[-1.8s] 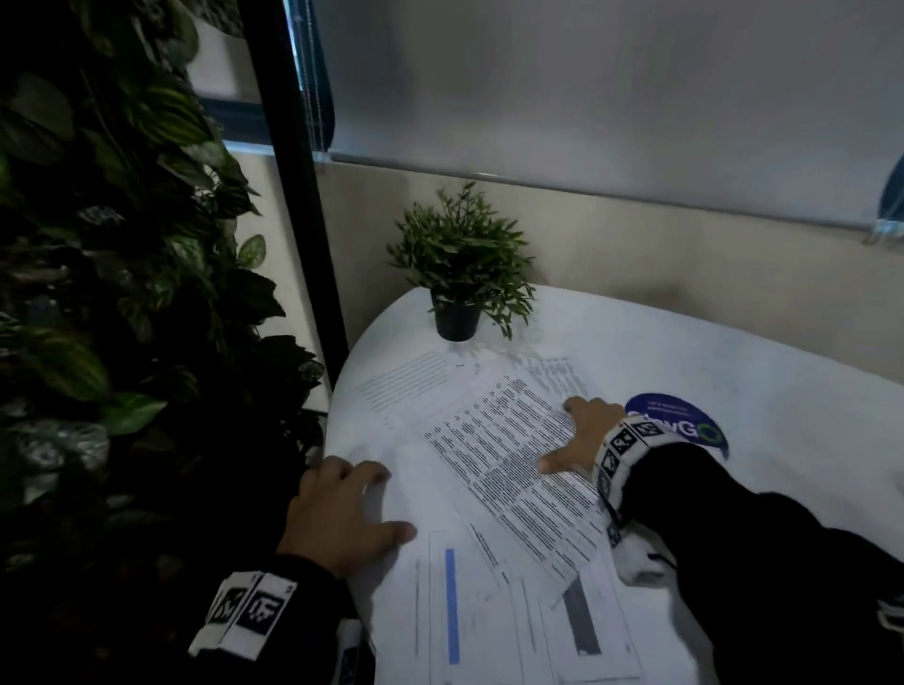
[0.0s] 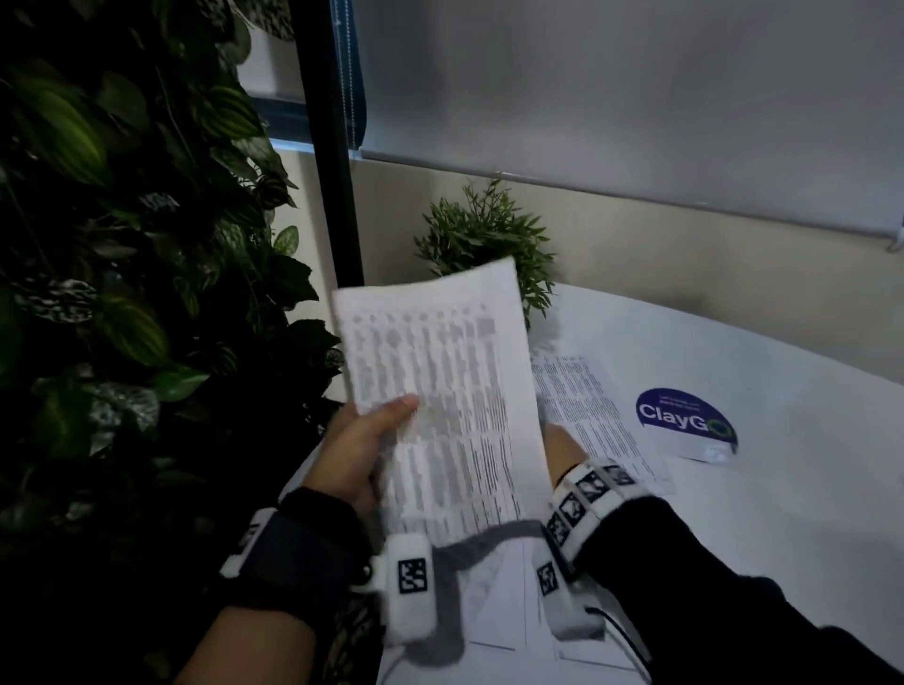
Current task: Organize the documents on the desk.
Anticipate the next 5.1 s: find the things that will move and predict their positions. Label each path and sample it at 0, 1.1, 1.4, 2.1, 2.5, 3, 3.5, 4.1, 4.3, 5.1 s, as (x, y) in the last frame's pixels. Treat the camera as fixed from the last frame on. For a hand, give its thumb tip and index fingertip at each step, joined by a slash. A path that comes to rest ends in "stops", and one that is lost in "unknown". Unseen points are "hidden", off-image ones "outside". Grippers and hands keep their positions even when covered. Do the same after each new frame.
printed table sheets: (441, 410) (413, 464) (418, 463) (469, 548) (474, 549) (493, 545) hidden hidden hidden hidden
printed table sheet: (586, 417) (571, 416) (652, 378) (430, 448) (428, 451) (430, 458) (385, 455) hidden hidden hidden
sheet with text paragraphs: (452, 358) (452, 358) (452, 358) (498, 364) (517, 378) (576, 256) (474, 469) (452, 468) (450, 466) hidden
sheet with blue and gray bars: (508, 628) (508, 628) (508, 628) (508, 628) (508, 628) (508, 628) (508, 628) (707, 476) (732, 288) (567, 389)
left hand: (415, 406)/(415, 381) (335, 473)/(361, 454) (348, 469)/(325, 432) (356, 463)/(331, 418) (345, 463)/(374, 445) (376, 452)/(385, 441) (385, 440)/(388, 430) (377, 463)/(347, 400) (371, 465)/(398, 440) (476, 393)/(472, 340)
right hand: (512, 443)/(508, 440) (601, 436)/(663, 399) (695, 363)/(701, 363) (497, 401)/(541, 386) (561, 372)/(568, 374) (643, 316)/(660, 304) (507, 510)/(516, 448) (767, 452)/(781, 423) (815, 336)/(823, 315) (608, 412)/(652, 365)

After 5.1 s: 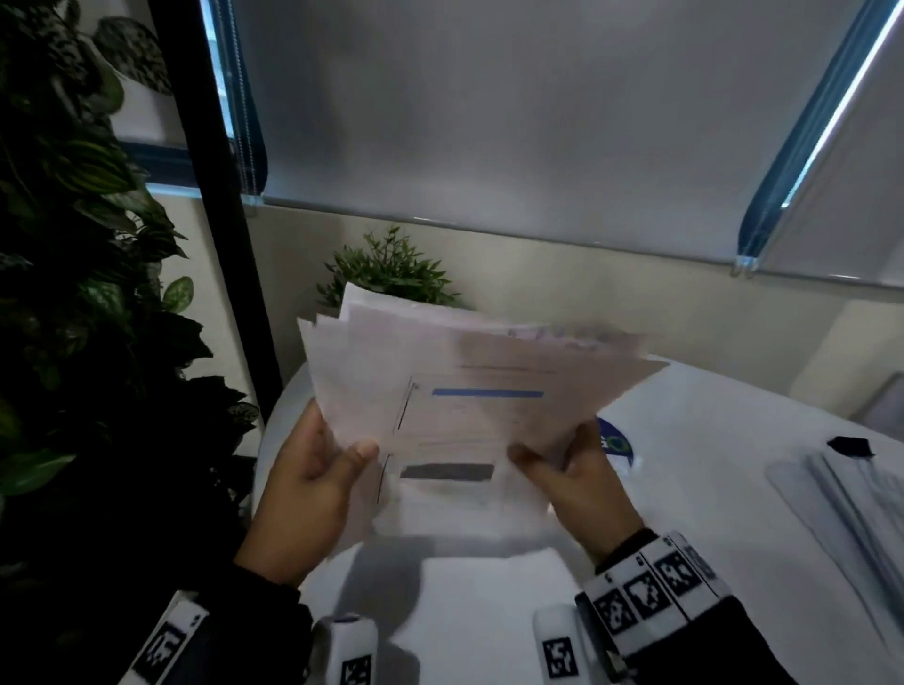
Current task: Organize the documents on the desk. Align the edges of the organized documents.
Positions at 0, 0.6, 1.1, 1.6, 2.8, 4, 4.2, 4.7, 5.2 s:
sheet with blue and gray bars: (463, 431) (510, 484) outside outside outside (616, 493) (628, 453) (622, 481) (621, 468)
thick stack of papers: (855, 523) (855, 523) (855, 523) (855, 523) outside (673, 444) (681, 409) (674, 431) (674, 425)
left hand: (377, 444)/(368, 392) (425, 462)/(428, 445) unknown
right hand: (506, 447)/(542, 397) (602, 511)/(596, 480) outside outside outside (707, 532)/(693, 443) (711, 486)/(721, 404) (718, 499)/(756, 403) (747, 480)/(723, 408)

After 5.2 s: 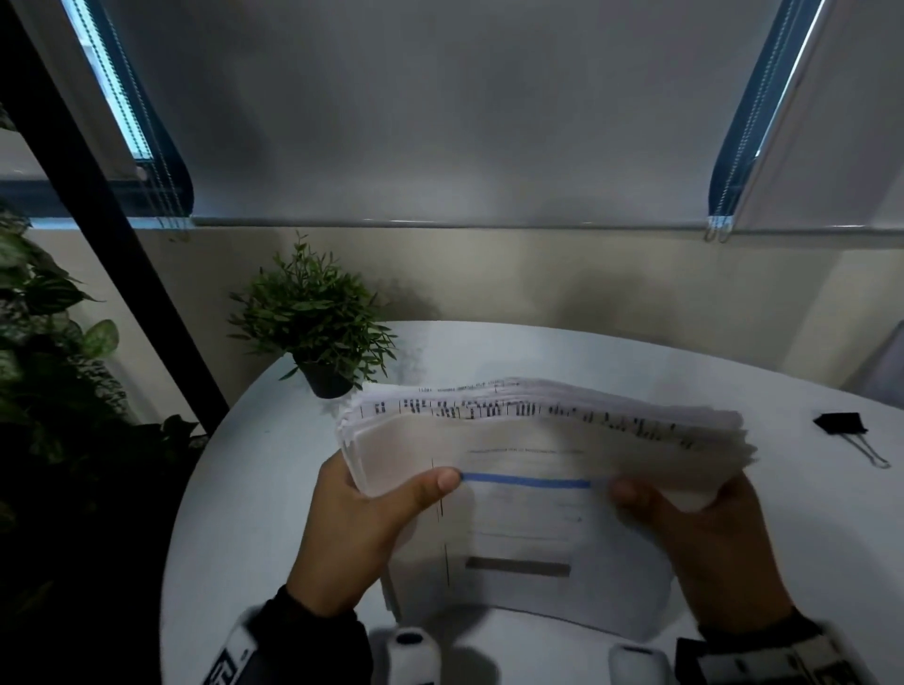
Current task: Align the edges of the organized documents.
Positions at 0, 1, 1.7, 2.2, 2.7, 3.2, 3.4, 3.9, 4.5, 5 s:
sheet with blue and gray bars: (523, 523) (522, 528) (535, 517) (539, 532) (644, 479) (647, 464) (525, 547) (540, 501) (538, 497) (530, 501)
thick stack of papers: (534, 501) (529, 506) (544, 500) (552, 503) (615, 449) (617, 442) (533, 511) (530, 486) (531, 480) (521, 476)
left hand: (467, 498)/(443, 436) (458, 482)/(434, 414) (470, 452)/(439, 395) (478, 489)/(428, 390) (488, 506)/(445, 416) (484, 470)/(461, 447) (477, 484)/(462, 429) (469, 448)/(437, 396) (483, 471)/(448, 405) (488, 464)/(462, 402)
right hand: (634, 560)/(638, 439) (615, 528)/(623, 421) (623, 470)/(653, 435) (636, 545)/(650, 411) (420, 520)/(438, 392) (414, 535)/(424, 414) (545, 463)/(554, 392) (643, 395)/(630, 382) (585, 405)/(620, 325) (561, 405)/(586, 351)

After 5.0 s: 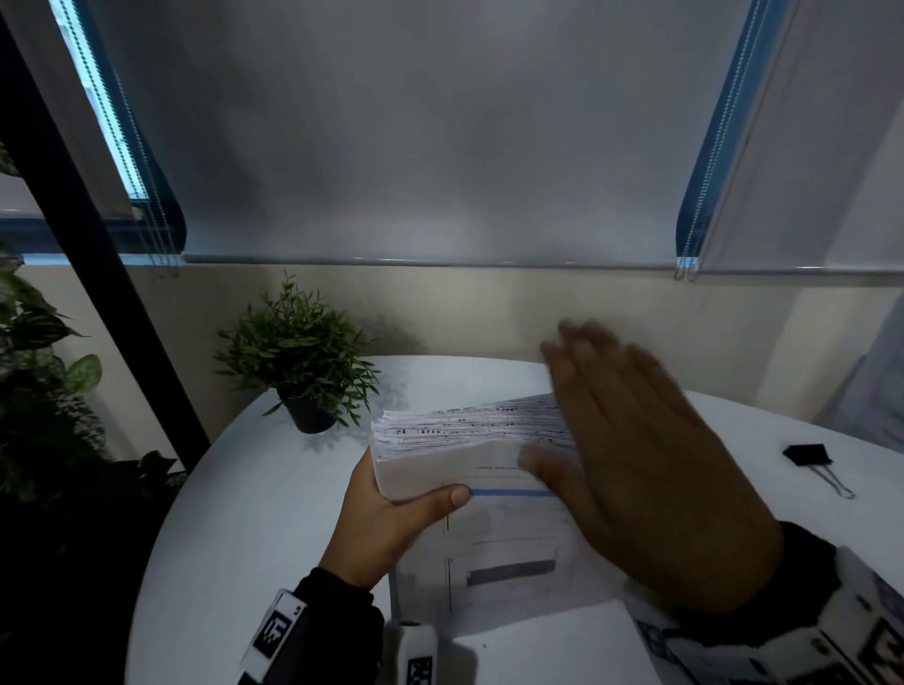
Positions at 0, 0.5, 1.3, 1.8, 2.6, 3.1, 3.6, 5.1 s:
sheet with blue and gray bars: (506, 534) (511, 526) (506, 540) (506, 536) (508, 564) (616, 535) (652, 536) (513, 550)
thick stack of papers: (497, 508) (512, 512) (514, 516) (517, 520) (523, 538) (596, 492) (632, 487) (522, 533)
left hand: (463, 497)/(441, 436) (460, 485)/(447, 441) (451, 515)/(422, 438) (462, 538)/(436, 469) (462, 552)/(431, 482) (452, 553)/(448, 511) (459, 528)/(428, 491) (469, 542)/(444, 470)
right hand: (528, 439)/(554, 387) (601, 479)/(595, 432) (589, 557)/(577, 467) (588, 565)/(577, 503) (671, 404)/(656, 254) (367, 526)/(417, 424) (378, 509)/(435, 413) (584, 510)/(606, 464)

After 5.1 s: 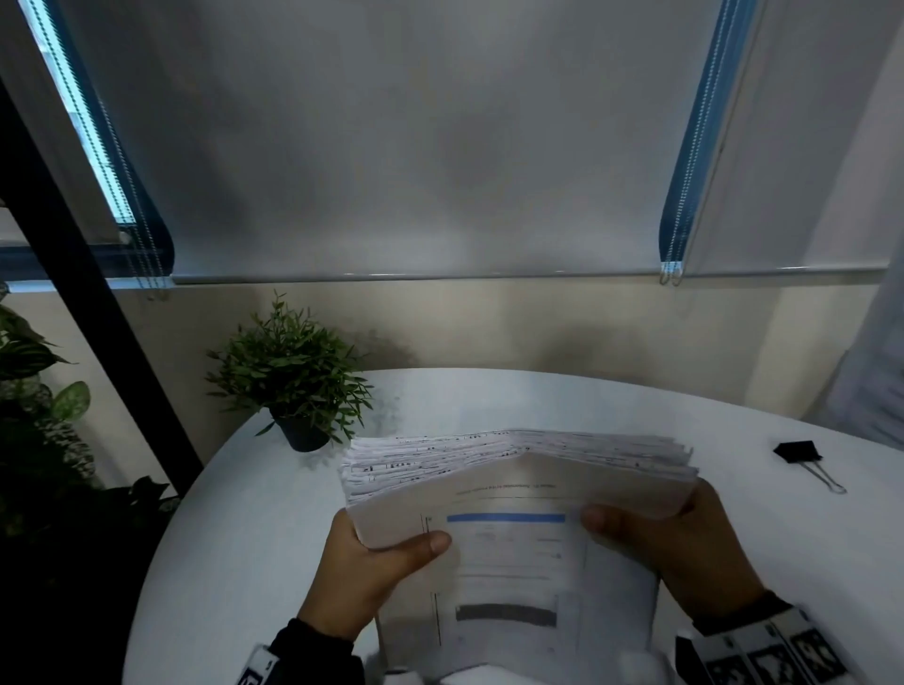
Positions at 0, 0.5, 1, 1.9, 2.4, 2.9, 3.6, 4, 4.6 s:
sheet with blue and gray bars: (508, 562) (506, 579) (441, 589) (507, 541) (518, 563) (516, 562) (507, 577) (618, 536) (474, 585)
thick stack of papers: (517, 544) (506, 557) (435, 524) (520, 522) (528, 543) (525, 545) (492, 555) (603, 501) (481, 541)
left hand: (465, 556)/(437, 484) (453, 577)/(445, 513) (455, 564)/(430, 517) (459, 524)/(435, 494) (479, 594)/(456, 520) (467, 521)/(439, 479) (484, 550)/(458, 495) unknown
right hand: (578, 518)/(596, 471) (527, 432)/(585, 252) (418, 514)/(467, 437) (584, 519)/(595, 466) (583, 544)/(592, 504) (597, 567)/(589, 489) (495, 482)/(556, 319) (384, 572)/(396, 478) (454, 527)/(488, 446)

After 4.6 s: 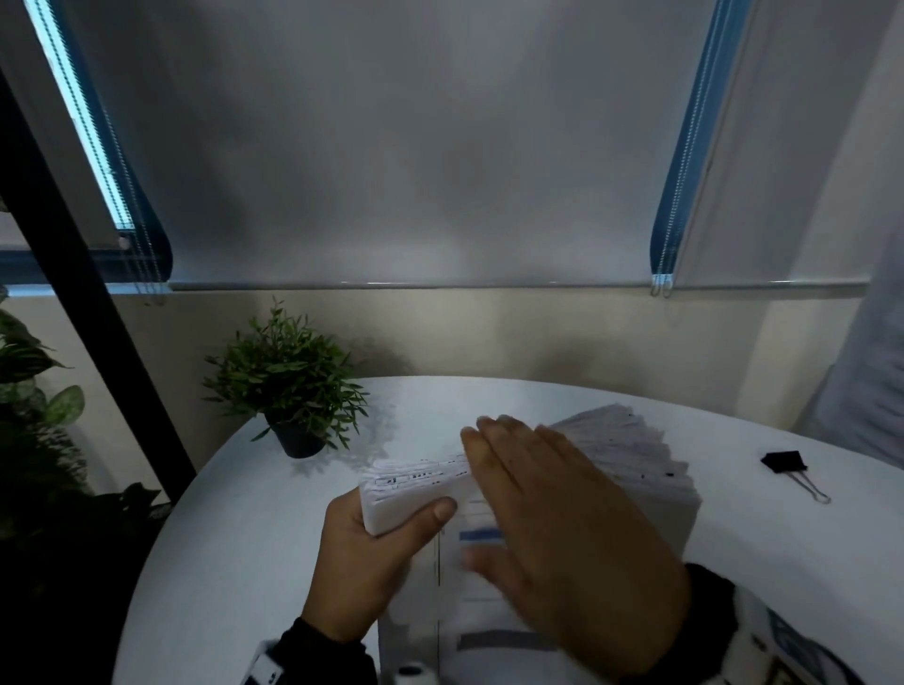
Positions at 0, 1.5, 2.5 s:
sheet with blue and gray bars: (466, 586) (544, 519) (513, 538)
thick stack of papers: (473, 544) (538, 486) (516, 509)
left hand: (451, 510)/(450, 487) (462, 457)/(399, 396) (479, 495)/(415, 423)
right hand: (447, 529)/(481, 451) (611, 459)/(665, 423) (569, 485)/(606, 430)

